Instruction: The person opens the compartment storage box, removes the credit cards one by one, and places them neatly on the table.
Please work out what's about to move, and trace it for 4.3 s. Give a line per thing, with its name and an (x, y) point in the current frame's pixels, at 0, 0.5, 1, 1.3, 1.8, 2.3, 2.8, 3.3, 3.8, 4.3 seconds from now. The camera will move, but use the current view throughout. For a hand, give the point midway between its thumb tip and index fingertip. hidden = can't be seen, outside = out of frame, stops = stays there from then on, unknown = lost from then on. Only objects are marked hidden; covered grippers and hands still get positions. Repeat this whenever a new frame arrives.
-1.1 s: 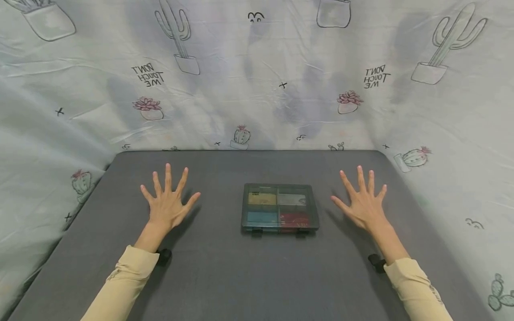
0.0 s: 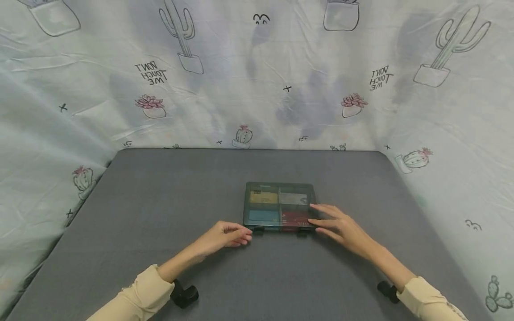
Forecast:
left hand: (246, 234) (259, 233) (263, 236) (264, 237) (263, 248) (288, 242) (310, 235) (311, 234) (306, 247) (261, 232)

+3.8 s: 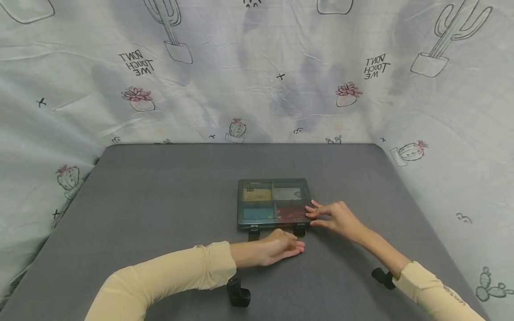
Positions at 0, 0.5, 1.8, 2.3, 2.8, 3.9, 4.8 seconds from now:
dark translucent compartment storage box: (275, 203) (274, 204) (273, 205) (273, 193) (277, 186) (274, 192) (274, 193)
left hand: (295, 243) (249, 228) (231, 195) (235, 160) (241, 149) (240, 160) (231, 174)

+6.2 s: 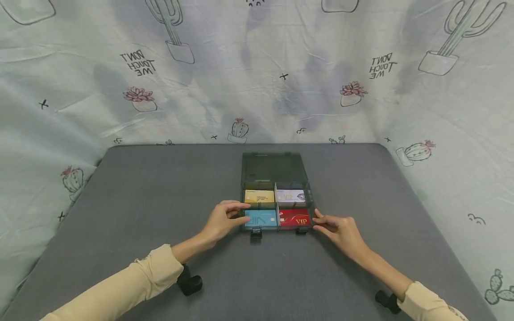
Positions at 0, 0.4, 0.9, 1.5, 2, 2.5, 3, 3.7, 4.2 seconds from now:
left hand: (247, 215) (251, 217) (254, 219) (253, 218) (253, 220) (254, 220) (253, 217) (252, 204) (244, 209)

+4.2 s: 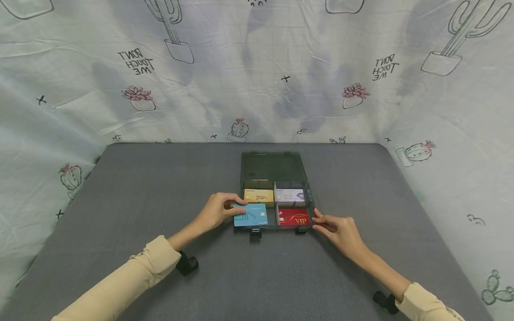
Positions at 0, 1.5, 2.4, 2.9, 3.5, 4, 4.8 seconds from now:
blue VIP card: (251, 215) (241, 209) (219, 182) (215, 177) (213, 169) (214, 163) (216, 165)
left hand: (244, 210) (232, 211) (211, 185) (206, 179) (204, 171) (205, 165) (207, 165)

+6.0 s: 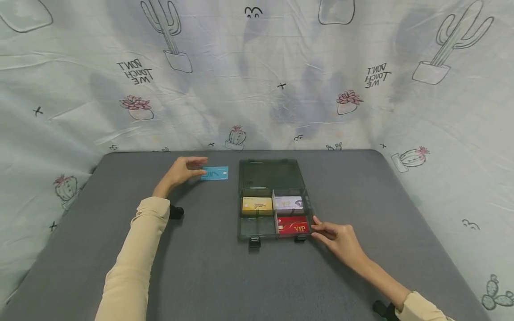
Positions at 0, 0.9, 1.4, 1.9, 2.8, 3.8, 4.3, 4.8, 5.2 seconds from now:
yellow card: (257, 203) (257, 203) (257, 203) (257, 203) (257, 202) (258, 202) (249, 198) (246, 200) (243, 199)
left hand: (202, 167) (226, 190) (243, 200) (249, 203) (250, 203) (252, 200) (244, 188) (238, 202) (238, 200)

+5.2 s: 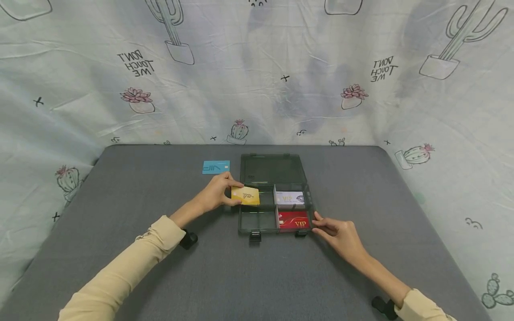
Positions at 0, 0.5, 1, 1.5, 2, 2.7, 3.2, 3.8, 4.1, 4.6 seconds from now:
yellow card: (245, 195) (246, 198) (244, 196) (242, 196) (236, 197) (227, 198) (218, 197) (210, 202) (205, 200) (200, 194)
left hand: (239, 196) (238, 202) (237, 198) (235, 199) (229, 199) (219, 201) (209, 201) (201, 205) (197, 204) (191, 197)

